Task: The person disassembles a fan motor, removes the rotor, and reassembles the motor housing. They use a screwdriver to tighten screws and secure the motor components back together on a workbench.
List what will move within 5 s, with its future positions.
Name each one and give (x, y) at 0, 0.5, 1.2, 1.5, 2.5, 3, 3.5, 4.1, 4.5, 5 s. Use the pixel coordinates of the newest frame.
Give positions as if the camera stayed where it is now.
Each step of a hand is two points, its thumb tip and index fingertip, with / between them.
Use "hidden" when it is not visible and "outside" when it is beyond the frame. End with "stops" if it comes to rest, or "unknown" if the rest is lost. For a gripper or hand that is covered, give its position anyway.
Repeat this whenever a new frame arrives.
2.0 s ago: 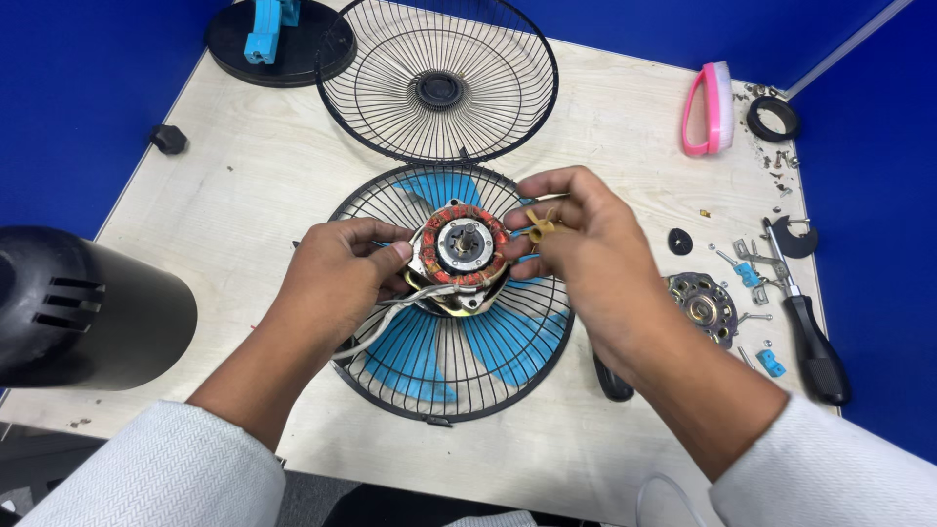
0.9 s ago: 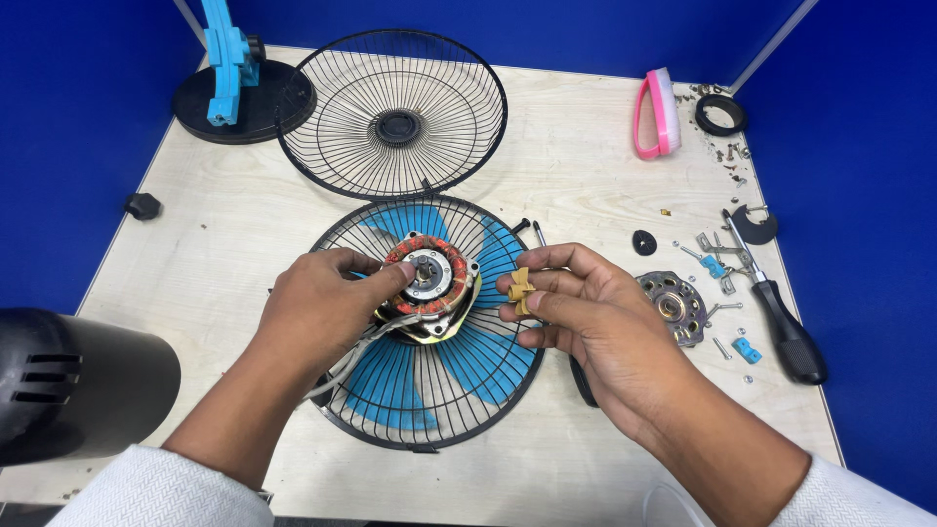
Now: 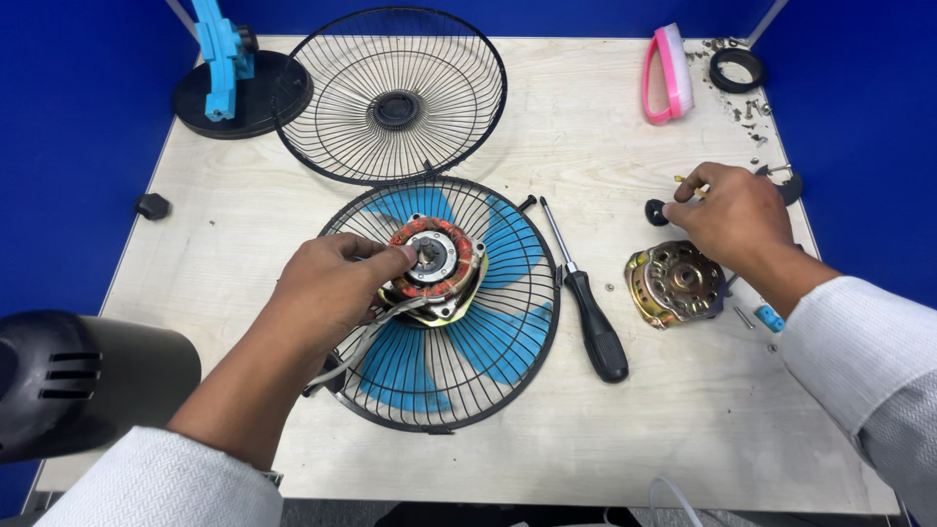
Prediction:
yellow star-shaped plastic spacer: (688, 186) (625, 184) (469, 178) (478, 207) (468, 236) (471, 240) (460, 251) (504, 228) (483, 215) (422, 239)
small black round washer: (657, 212) (638, 179) (407, 208) (420, 244) (422, 260) stops
left hand: (413, 251)/(388, 269) (374, 246)/(371, 254) (402, 197)/(404, 188) (401, 236)/(406, 243) (408, 263)/(408, 249) (395, 270)/(401, 251) (407, 273)/(404, 258) (402, 256)/(402, 241) (413, 273)/(411, 243) (388, 259)/(398, 242)
right hand: (665, 212)/(681, 203) (639, 175)/(633, 187) (416, 203)/(426, 211) (434, 232)/(438, 231) (435, 270)/(427, 244) (443, 280)/(438, 250) (434, 281)/(435, 251) (511, 241)/(476, 207) (479, 238)/(472, 195) (432, 253)/(417, 222)

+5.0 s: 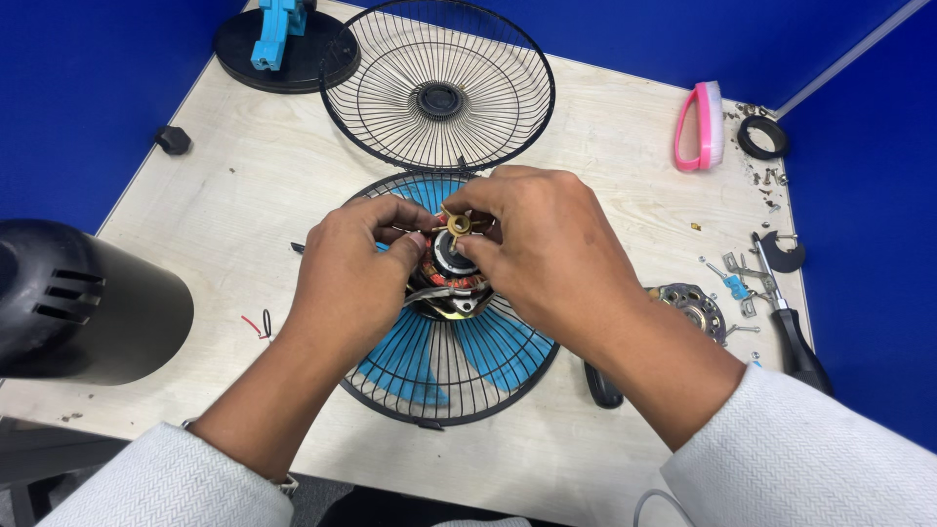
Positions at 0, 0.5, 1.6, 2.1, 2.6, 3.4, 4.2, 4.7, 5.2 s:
yellow star-shaped plastic spacer: (460, 225) (466, 228) (473, 240) (485, 232) (483, 244) (478, 249) (481, 255) (479, 253) (448, 238)
fan motor with wire guard and blue blades: (448, 296) (449, 296) (430, 297) (415, 290) (408, 298) (411, 297) (425, 300) (440, 302) (480, 305)
left hand: (416, 238)/(428, 224) (436, 259)/(433, 233) (434, 253)/(441, 233) (442, 255)/(447, 233) (443, 263)/(449, 234) (450, 266)/(454, 228) (455, 260)/(468, 232) (467, 258)/(480, 241) (436, 238)/(444, 222)
right hand: (467, 242)/(458, 208) (467, 250)/(460, 215) (478, 259)/(486, 240) (492, 251)/(491, 207) (486, 260)/(491, 240) (503, 264)/(497, 228) (495, 281)/(500, 231) (623, 326)/(629, 298) (739, 372)/(735, 348)

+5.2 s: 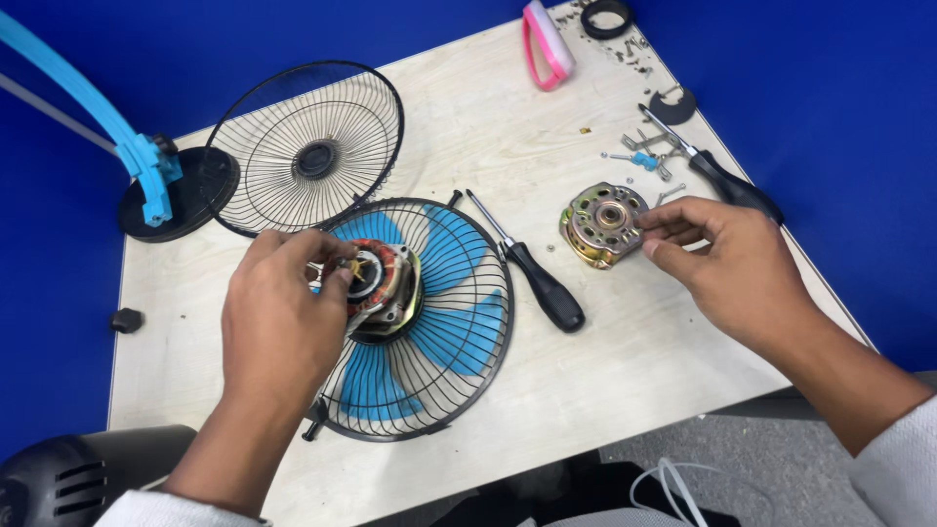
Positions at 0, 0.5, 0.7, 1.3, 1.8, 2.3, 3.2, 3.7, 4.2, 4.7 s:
yellow star-shaped plastic spacer: (353, 271) (353, 254) (352, 250) (350, 252) (378, 281) hidden hidden hidden hidden hidden
perforated metal motor end cover: (603, 224) (603, 224) (603, 224) (614, 235) (468, 225) (403, 234) (369, 262) stops
fan motor with wire guard and blue blades: (395, 310) (402, 298) (399, 300) (401, 301) (403, 326) (380, 318) (371, 314) (373, 313) stops
left hand: (342, 276)/(343, 260) (345, 261)/(342, 244) (343, 259)/(343, 245) (350, 263)/(332, 239) (375, 305)/(365, 277) (332, 253)/(359, 240) (344, 273)/(331, 262) (345, 271)/(330, 260) (337, 270)/(335, 264) (338, 264)/(334, 255)
right hand: (650, 247)/(642, 229) (690, 262)/(684, 243) (671, 276)/(678, 235) (598, 275)/(636, 169) (454, 278)/(480, 141) (398, 291)/(415, 129) (386, 317)/(333, 179) (379, 305)/(384, 209) (383, 314)/(386, 204) (387, 308)/(379, 201)

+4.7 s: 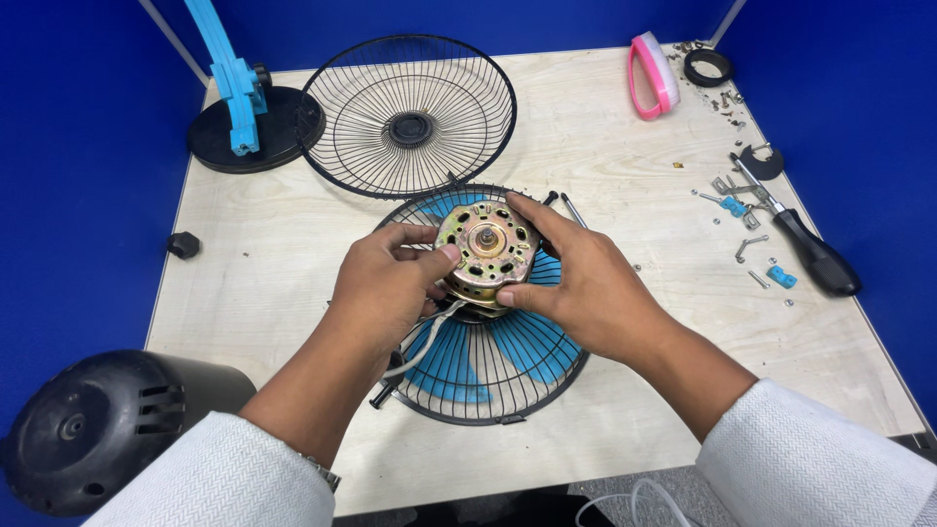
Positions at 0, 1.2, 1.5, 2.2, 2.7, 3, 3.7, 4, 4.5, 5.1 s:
fan motor with wire guard and blue blades: (479, 302) (487, 301) (482, 301) (463, 312) (461, 308) (457, 309) (456, 308) (451, 308) (452, 305) (467, 298)
left hand: (456, 249)/(440, 238) (416, 262)/(430, 256) (425, 273)/(444, 270) (444, 275)/(453, 275) (453, 275)/(449, 265) (449, 278)/(446, 263) (451, 284)/(448, 263) (447, 274)/(447, 258) (445, 272)/(443, 261) (438, 269)/(440, 261)
right hand: (498, 305)/(507, 192) (538, 275)/(530, 195) (509, 252)/(519, 205) (527, 236)/(529, 223) (484, 303)/(478, 201) (481, 307)/(477, 208) (476, 303)/(487, 199) (477, 309)/(484, 200) (478, 309)/(481, 194) (466, 306)/(473, 186)

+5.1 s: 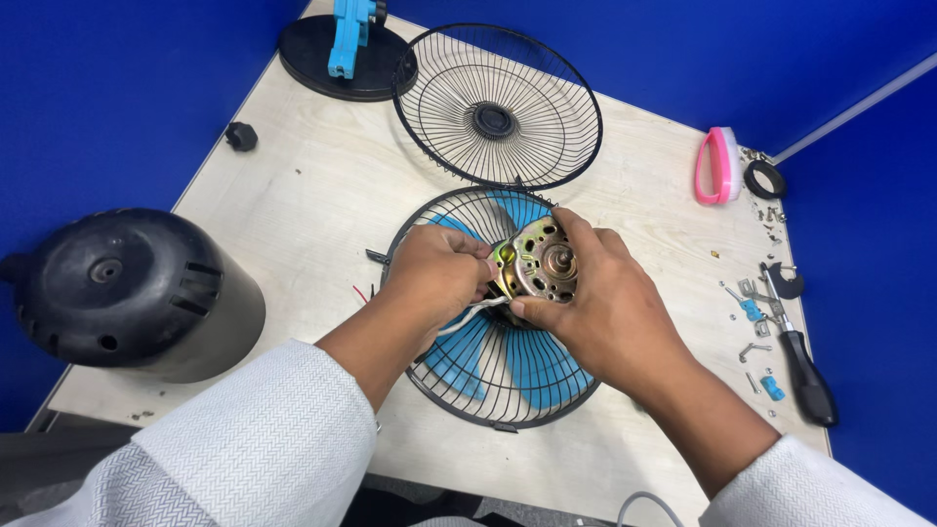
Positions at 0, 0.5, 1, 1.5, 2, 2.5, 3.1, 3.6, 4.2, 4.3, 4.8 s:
fan motor with wire guard and blue blades: (501, 305) (518, 306) (536, 316) (541, 312) stops
left hand: (488, 267)/(488, 261) (502, 235)/(494, 262) (544, 242)/(503, 278) (552, 247)/(499, 280) (550, 245)/(505, 279) (553, 246)/(508, 278) (565, 246)/(500, 260) (556, 246)/(502, 267) (555, 249)/(505, 273) (557, 249)/(507, 275) (549, 257)/(504, 273)
right hand: (513, 313)/(559, 208) (621, 285)/(640, 235) (602, 263)/(576, 297) (611, 256)/(582, 283) (609, 255)/(587, 267) (610, 257)/(575, 272) (619, 253)/(586, 262) (607, 254)/(582, 262) (607, 257)/(579, 270) (608, 257)/(581, 267) (607, 266)/(581, 271)

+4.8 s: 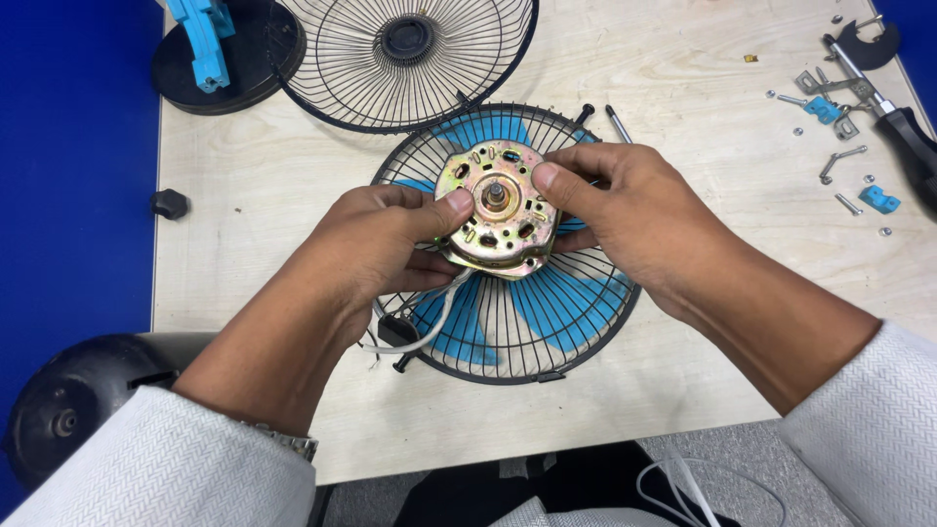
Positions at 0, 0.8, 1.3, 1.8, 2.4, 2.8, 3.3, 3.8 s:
perforated metal motor end cover: (496, 203) (495, 213) (502, 221) (501, 240) (500, 143) (487, 123) (498, 118) (498, 117)
fan motor with wire guard and blue blades: (504, 249) (506, 253) (504, 247) (511, 263) (479, 42) (446, 9) (443, 16) (423, 25)
left hand: (471, 187)/(447, 222) (472, 198)/(479, 233) (484, 202)/(482, 214) (470, 219)/(480, 240) (469, 161)/(452, 67) (460, 162)/(432, 11) (492, 163)/(447, 40) (501, 138)/(469, 68)
right hand: (538, 165)/(530, 178) (529, 168)/(534, 197) (535, 168)/(541, 202) (543, 189)/(545, 220) (558, 132)/(564, 61) (503, 136)/outside (508, 128)/(493, 10) (505, 114)/(466, 23)

